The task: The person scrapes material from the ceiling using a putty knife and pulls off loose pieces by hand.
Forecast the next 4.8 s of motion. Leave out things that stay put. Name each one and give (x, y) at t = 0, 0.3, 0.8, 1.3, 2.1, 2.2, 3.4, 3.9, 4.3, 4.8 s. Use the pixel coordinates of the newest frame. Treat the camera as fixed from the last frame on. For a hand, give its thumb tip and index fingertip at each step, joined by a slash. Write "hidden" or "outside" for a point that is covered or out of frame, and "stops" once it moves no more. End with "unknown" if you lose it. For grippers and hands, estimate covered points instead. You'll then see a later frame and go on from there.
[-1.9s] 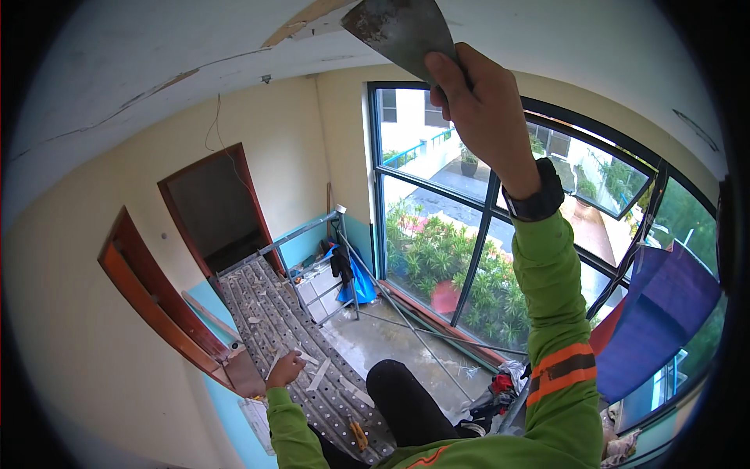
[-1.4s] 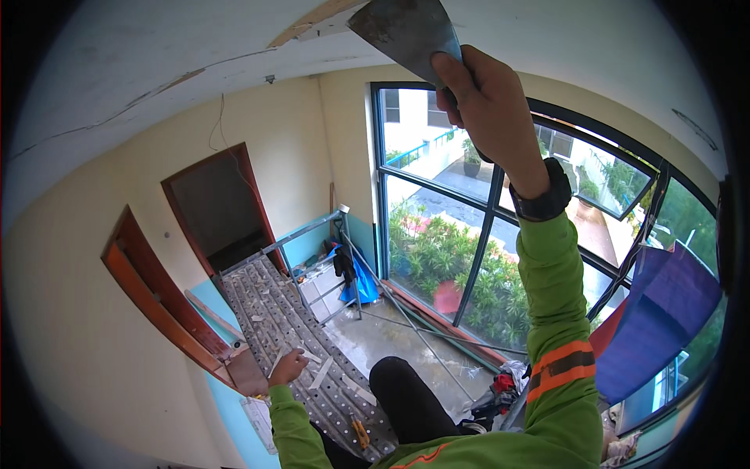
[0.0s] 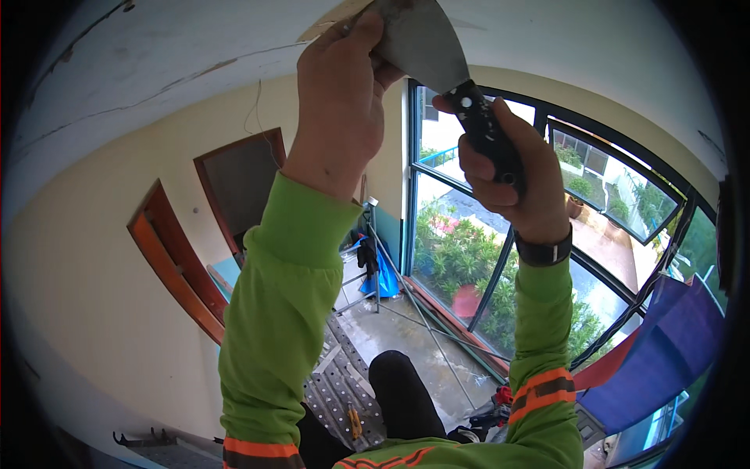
metal putty knife with black handle: (450, 82) (428, 84) (436, 82) (423, 82) (404, 79) (404, 78) (467, 100) (526, 30) (534, 13) (521, 9)
left hand: (369, 17)/(381, 12) (380, 25)/(396, 26) (371, 9)/(378, 3) (395, 23)/(405, 27) (369, 30)/(369, 28) (369, 30)/(369, 28) (402, 63)/(401, 50) outside outside outside
right hand: (509, 100)/(442, 109) (477, 110)/(434, 134) (480, 100)/(432, 102) (433, 116)/(425, 93) (372, 107)/(400, 96) (377, 103)/(405, 93) (490, 141)/(502, 113) (556, 68)/(557, 39) (564, 47)/(563, 20) (549, 47)/(542, 15)

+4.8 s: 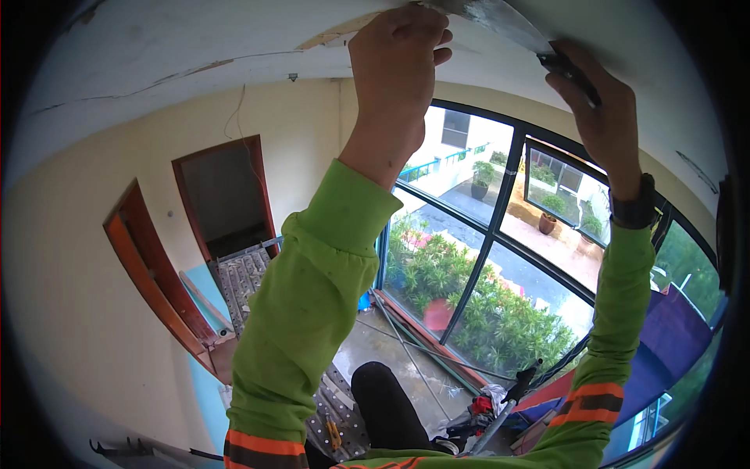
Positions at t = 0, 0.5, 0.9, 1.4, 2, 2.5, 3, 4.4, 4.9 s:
metal putty knife with black handle: (533, 42) (556, 66) (548, 73) (533, 69) (510, 117) (521, 113) (501, 117) (467, 93) (488, 92)
left hand: (442, 15)/(443, 17) (449, 4)/(437, 16) (432, 12)/(425, 6) (440, 18)/(437, 7) (423, 12)/(431, 3) (400, 19)/(393, 13) (433, 9)/(425, 10) (408, 20)/(418, 14) (414, 10)/(424, 11)
right hand: (553, 79)/(551, 50) (572, 103)/(576, 77) (562, 111)/(568, 85) (544, 103)/(552, 79) (518, 154)/(530, 130) (514, 151)/(530, 129) (494, 153)/(511, 135) (466, 129)/(487, 110) (498, 125)/(512, 104)

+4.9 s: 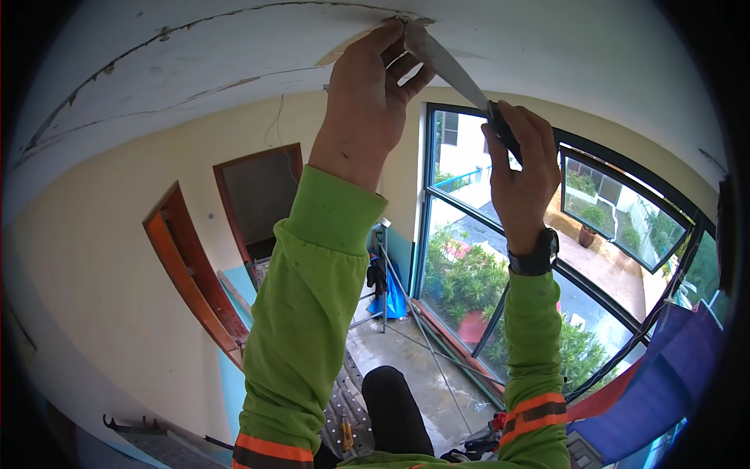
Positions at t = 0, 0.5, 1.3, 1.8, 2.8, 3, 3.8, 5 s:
metal putty knife with black handle: (476, 97) (480, 84) (454, 102) (420, 100) (458, 155) (473, 161) (475, 183) (469, 79)
left hand: (391, 26)/(404, 25) (384, 28)/(402, 21) (385, 59)/(398, 40) (381, 59)/(377, 35) (399, 49)/(410, 56) (384, 26)/(402, 30) (405, 28)/(412, 29) (388, 33)/(397, 26)
right hand: (490, 130)/(500, 107) (497, 115)/(502, 93) (469, 133)/(471, 109) (421, 135)/(437, 114) (463, 176)/(430, 146) (472, 182)/(448, 149) (471, 202)/(455, 172) (464, 98)/(469, 102)

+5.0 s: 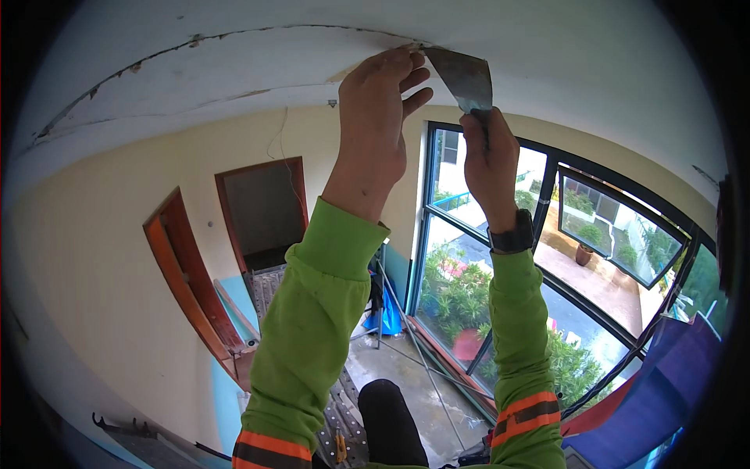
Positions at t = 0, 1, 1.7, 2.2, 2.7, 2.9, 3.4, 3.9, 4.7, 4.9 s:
metal putty knife with black handle: (476, 103) (460, 101) (437, 108) (460, 176) (436, 264) (403, 293) (419, 287) (419, 275) (426, 109) (437, 109)
left hand: (404, 58)/(412, 51) (418, 58)/(421, 57) (421, 61)/(410, 57) (430, 59)/(436, 55) (411, 50)/(413, 52) (397, 52)/(399, 55) (414, 57)/(419, 61) (409, 50)/(409, 57) (298, 390)/(292, 381) (287, 390)/(281, 384)
right hand: (470, 121)/(474, 125) (447, 113)/(439, 112) (416, 116)/(405, 106) (447, 179)/(439, 183) (428, 268)/(422, 271) (395, 297)/(391, 297) (415, 290)/(406, 294) (415, 279)/(407, 274) (431, 109)/(437, 76) (432, 120)/(444, 75)

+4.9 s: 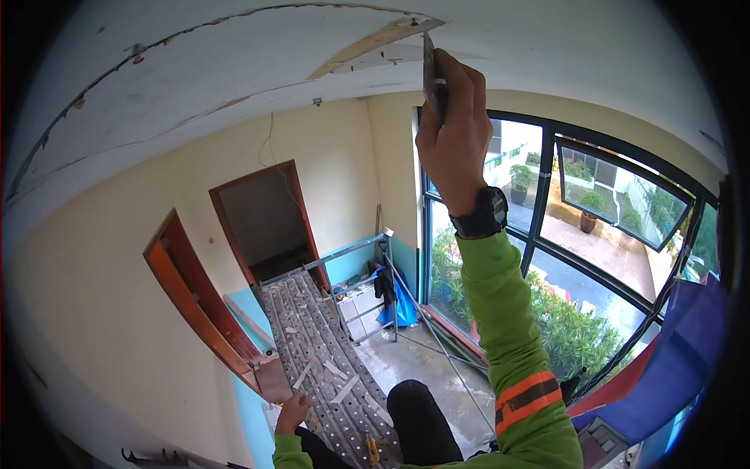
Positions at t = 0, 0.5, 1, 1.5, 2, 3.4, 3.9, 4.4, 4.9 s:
metal putty knife with black handle: (434, 94) (422, 90) (401, 142) (422, 103) (421, 102) (429, 107) (418, 134) (429, 105) (419, 102)
right hand: (429, 107)/(438, 56) (425, 90)/(431, 54) (432, 88)/(390, 63) (420, 109)/(433, 54) (430, 104)/(430, 50) (418, 100)/(433, 53) (426, 63)/(381, 69) (392, 97)/(452, 47) (397, 88)/(429, 45)

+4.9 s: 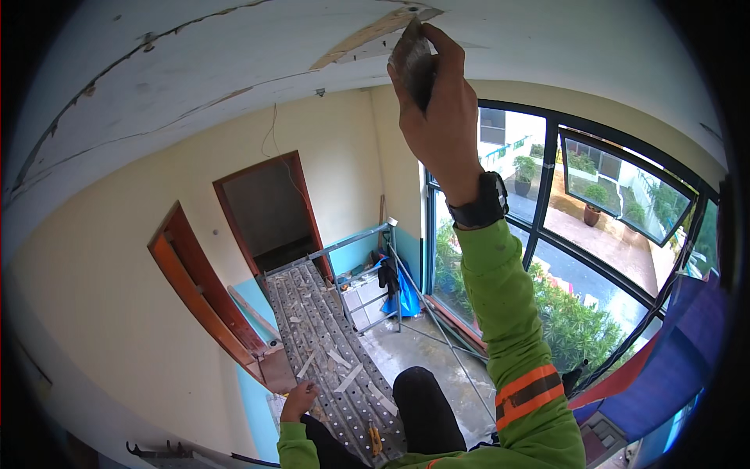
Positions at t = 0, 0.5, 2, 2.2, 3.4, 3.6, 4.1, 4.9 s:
metal putty knife with black handle: (420, 89) (416, 80) (422, 94) (408, 106) (427, 125) (412, 98) (423, 88) (434, 85)
right hand: (398, 75)/(429, 33) (408, 69)/(426, 25) (401, 51)/(404, 45) (421, 41)/(403, 55) (444, 59)/(405, 48) (395, 82)/(408, 47) (411, 84)/(422, 26) (410, 54)/(422, 34)

